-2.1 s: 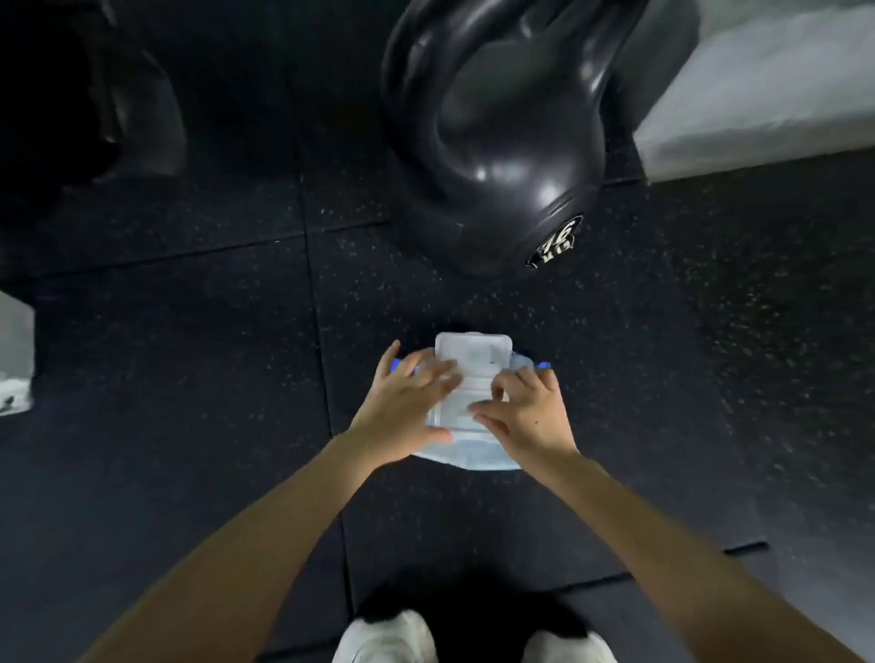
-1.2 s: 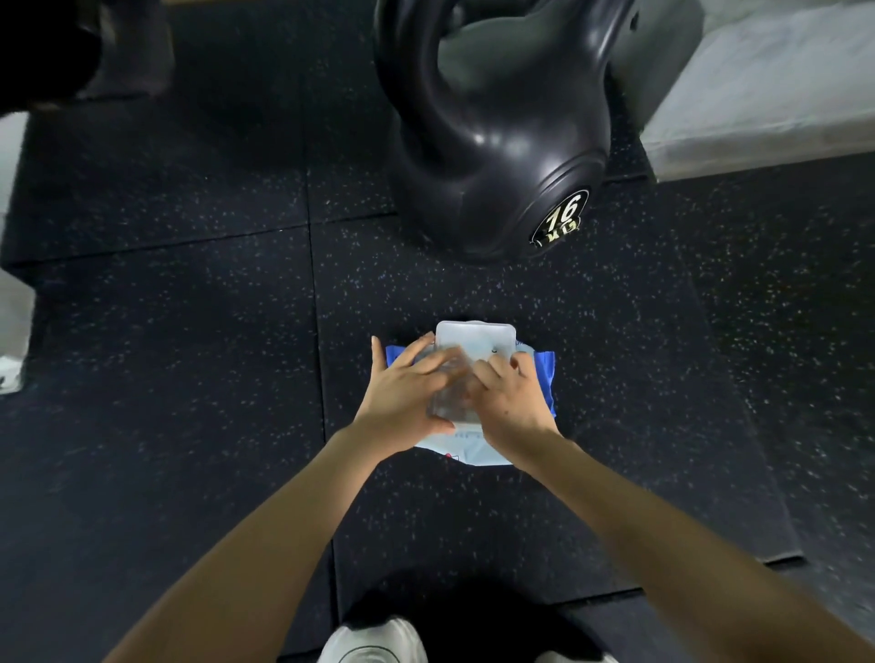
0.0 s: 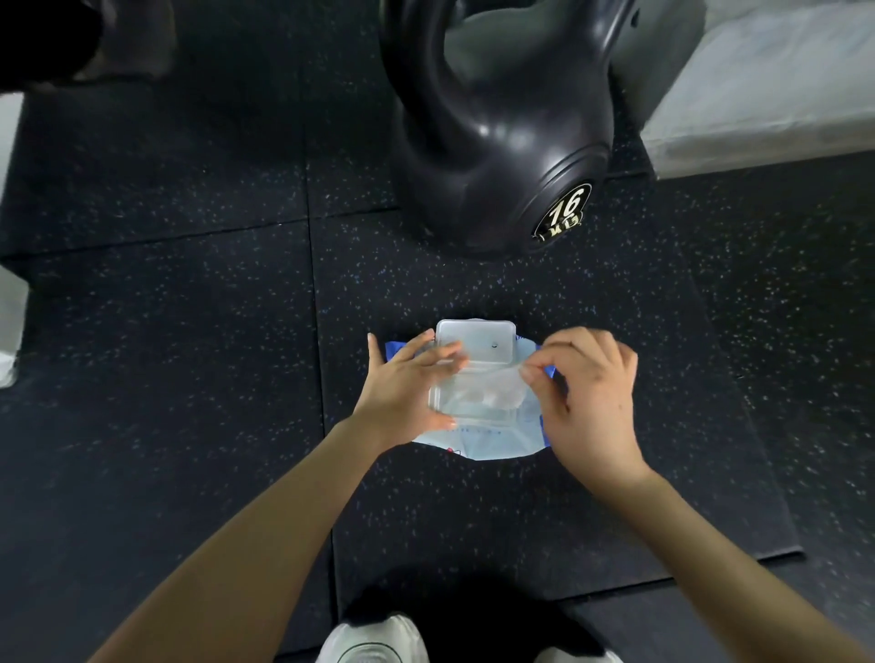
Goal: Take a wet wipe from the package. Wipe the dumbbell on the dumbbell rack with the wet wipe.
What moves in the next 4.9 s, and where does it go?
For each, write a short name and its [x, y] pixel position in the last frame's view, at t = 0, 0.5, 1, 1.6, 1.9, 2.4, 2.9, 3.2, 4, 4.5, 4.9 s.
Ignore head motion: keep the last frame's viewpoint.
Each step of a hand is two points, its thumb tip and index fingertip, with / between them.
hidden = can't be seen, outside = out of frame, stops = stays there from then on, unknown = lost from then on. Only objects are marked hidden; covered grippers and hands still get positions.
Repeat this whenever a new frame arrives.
white wet wipe: [498, 390] [597, 325] [585, 179] hidden hidden hidden hidden hidden hidden hidden hidden
left hand: [457, 417]/[467, 351] [491, 380]/[486, 312] [541, 209]/[525, 193] unknown
right hand: [533, 362]/[527, 370] [624, 262]/[633, 277] [626, 101]/[630, 107] unknown

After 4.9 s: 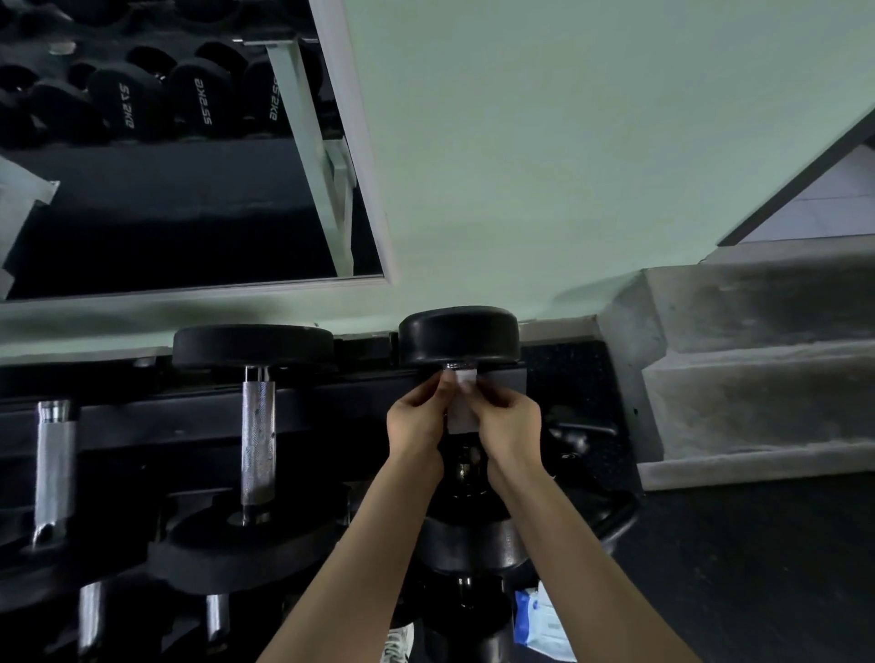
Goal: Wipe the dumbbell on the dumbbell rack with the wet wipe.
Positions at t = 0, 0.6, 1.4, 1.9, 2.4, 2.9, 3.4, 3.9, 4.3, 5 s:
white wet wipe: [462, 399] [464, 397] [468, 433] [466, 438] [466, 440] [462, 381] [466, 395] [464, 397] [465, 437] [394, 491]
left hand: [455, 375]/[455, 373] [459, 373]/[457, 377] [467, 422]/[460, 413] [471, 446]/[463, 412] [470, 466]/[460, 415] [455, 380]/[455, 375] [461, 403]/[455, 392] [462, 420]/[448, 384] [473, 475]/[461, 430] [379, 508]/[384, 469]
right hand: [457, 380]/[458, 383] [463, 380]/[458, 379] [461, 412]/[462, 415] [462, 435]/[463, 425] [462, 463]/[465, 457] [462, 379]/[461, 376] [461, 404]/[460, 401] [462, 413]/[459, 391] [459, 472]/[459, 440] [400, 508]/[405, 473]

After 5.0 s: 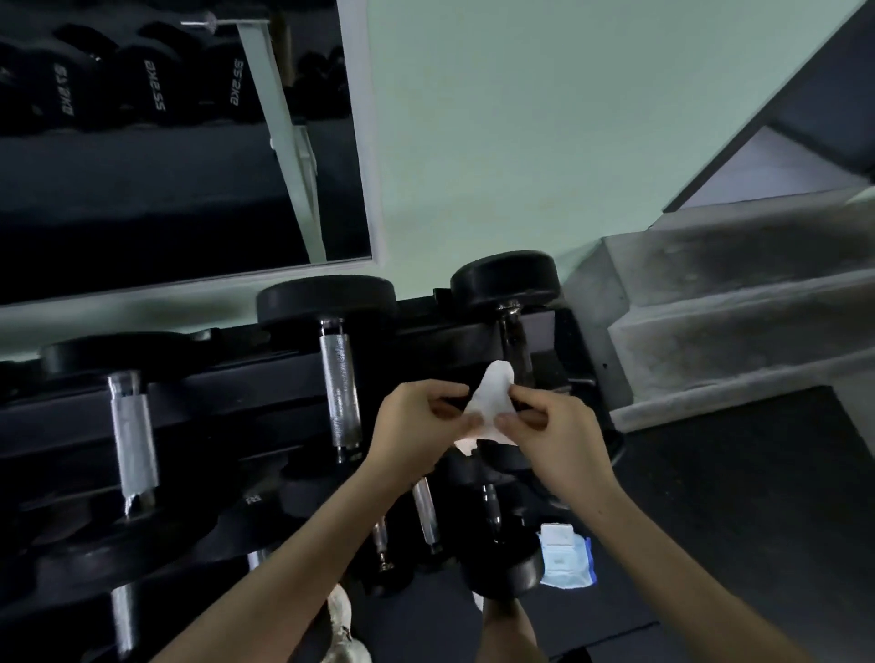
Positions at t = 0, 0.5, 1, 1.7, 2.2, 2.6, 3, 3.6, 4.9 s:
white wet wipe: [489, 403] [355, 413] [345, 354] [348, 372] [333, 342] [354, 392] [339, 426] [343, 375] [346, 393]
left hand: [482, 417]/[475, 389] [334, 437]/[360, 417] [301, 368]/[312, 365] [306, 290]/[299, 258] [308, 291]/[304, 265] [307, 290]/[304, 266] [355, 393]/[362, 368] [332, 374]/[353, 374] [302, 301]/[297, 270]
right hand: [499, 415]/[493, 389] [330, 423]/[338, 422] [362, 372]/[347, 347] [348, 376]/[342, 389] [331, 339]/[329, 343] [378, 415]/[347, 416] [343, 424]/[321, 401] [338, 400]/[340, 370] [340, 401]/[335, 394]

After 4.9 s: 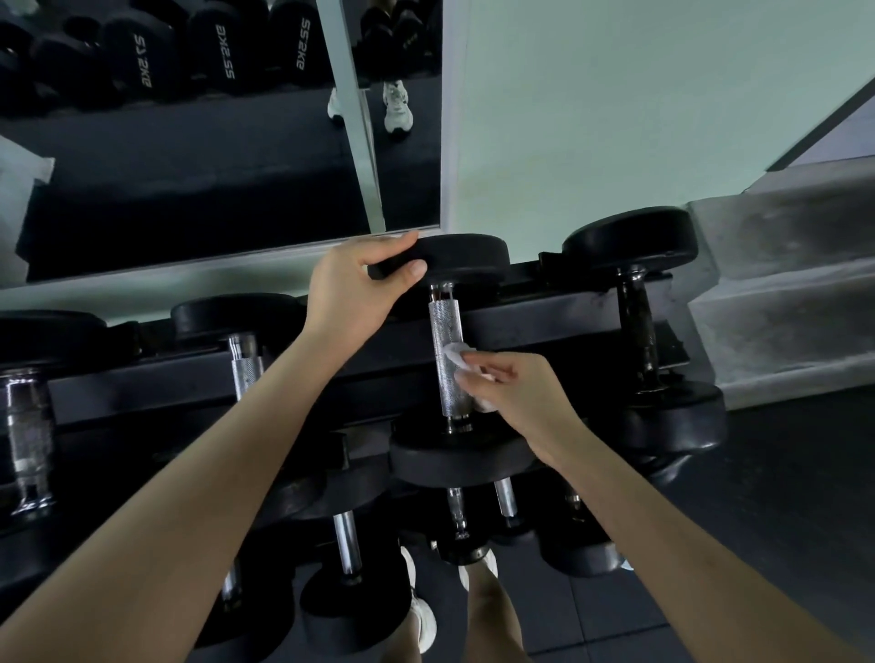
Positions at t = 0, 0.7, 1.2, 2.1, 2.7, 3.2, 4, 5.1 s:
white wet wipe: [462, 362] [458, 311] [459, 324] [433, 357] [437, 348] [457, 318] [458, 353] [472, 383]
left hand: [425, 263]/[417, 229] [421, 263]/[416, 230] [416, 264]/[411, 232] [434, 263]/[416, 243] [387, 281]/[382, 255] [440, 241]/[415, 237] [437, 247]/[410, 245] [433, 249]/[409, 246]
right hand: [457, 371]/[450, 363] [456, 318]/[447, 303] [459, 322]/[447, 304] [430, 361]/[432, 339] [434, 345]/[441, 340] [465, 310]/[455, 291] [446, 358]/[454, 323] [470, 389]/[457, 385]

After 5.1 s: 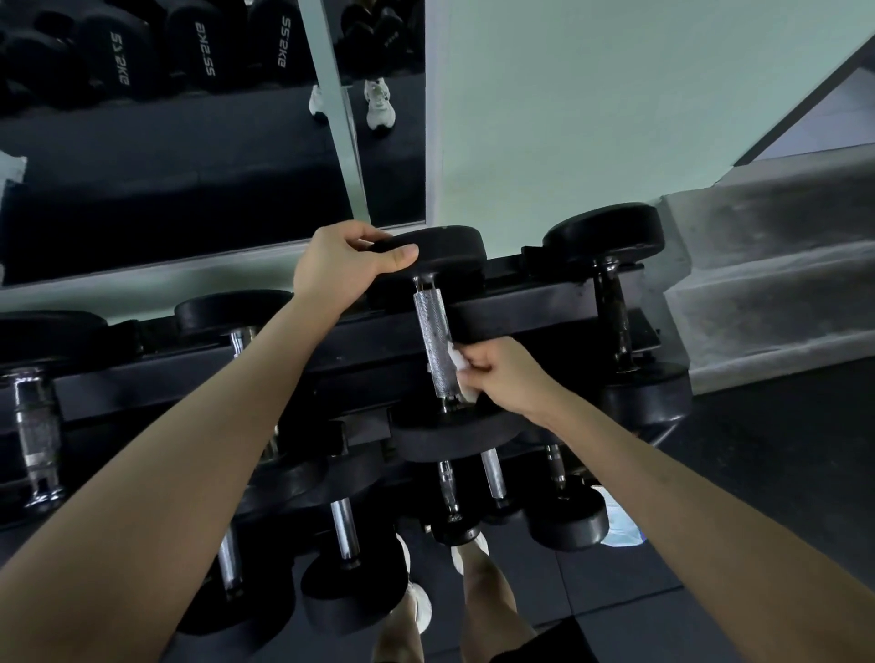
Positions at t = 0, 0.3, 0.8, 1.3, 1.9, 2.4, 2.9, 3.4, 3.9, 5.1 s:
white wet wipe: [462, 369] [459, 341] [434, 348] [432, 342] [433, 327] [438, 362] [439, 338] [434, 340] [439, 374] [264, 356]
left hand: [425, 245]/[402, 242] [392, 245]/[379, 232] [431, 344]/[425, 333] [418, 330]/[411, 335] [427, 306]/[426, 310] [437, 346]/[434, 350] [429, 314]/[426, 316] [432, 319]/[428, 323] [447, 361]/[438, 360] [163, 342]/[163, 331]
right hand: [461, 375]/[449, 372] [458, 343]/[472, 313] [431, 335]/[444, 324] [430, 325]/[445, 321] [430, 310]/[443, 319] [424, 362]/[447, 356] [428, 327]/[461, 318] [419, 333]/[450, 329] [429, 383]/[454, 351] [265, 350]/[275, 334]

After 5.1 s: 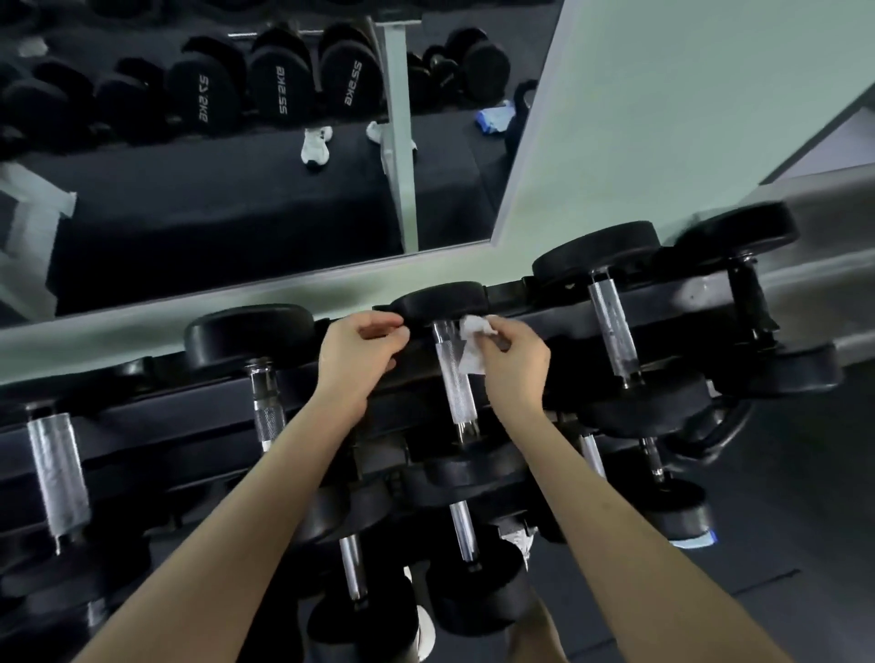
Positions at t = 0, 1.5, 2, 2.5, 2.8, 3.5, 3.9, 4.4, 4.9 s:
white wet wipe: [474, 342] [454, 342] [461, 378] [471, 394] [466, 380] [485, 362] [447, 357] [449, 336] [450, 364]
small black dumbbell with chrome handle: [455, 379] [455, 379] [455, 379] [455, 379] [455, 379] [483, 374] [454, 383] stops
left hand: [406, 328]/[405, 318] [443, 290]/[429, 288] [444, 290]/[431, 288] [445, 293]/[431, 290] [445, 290]/[431, 289] [458, 306]/[442, 284] [398, 327]/[402, 300] [435, 303]/[416, 288] [435, 304]/[417, 290]
right hand: [481, 336]/[480, 323] [443, 336]/[450, 337] [450, 368]/[467, 387] [455, 402]/[476, 410] [453, 382]/[456, 378] [465, 363]/[468, 355] [437, 367]/[442, 361] [441, 336]/[441, 350] [453, 346]/[470, 331]

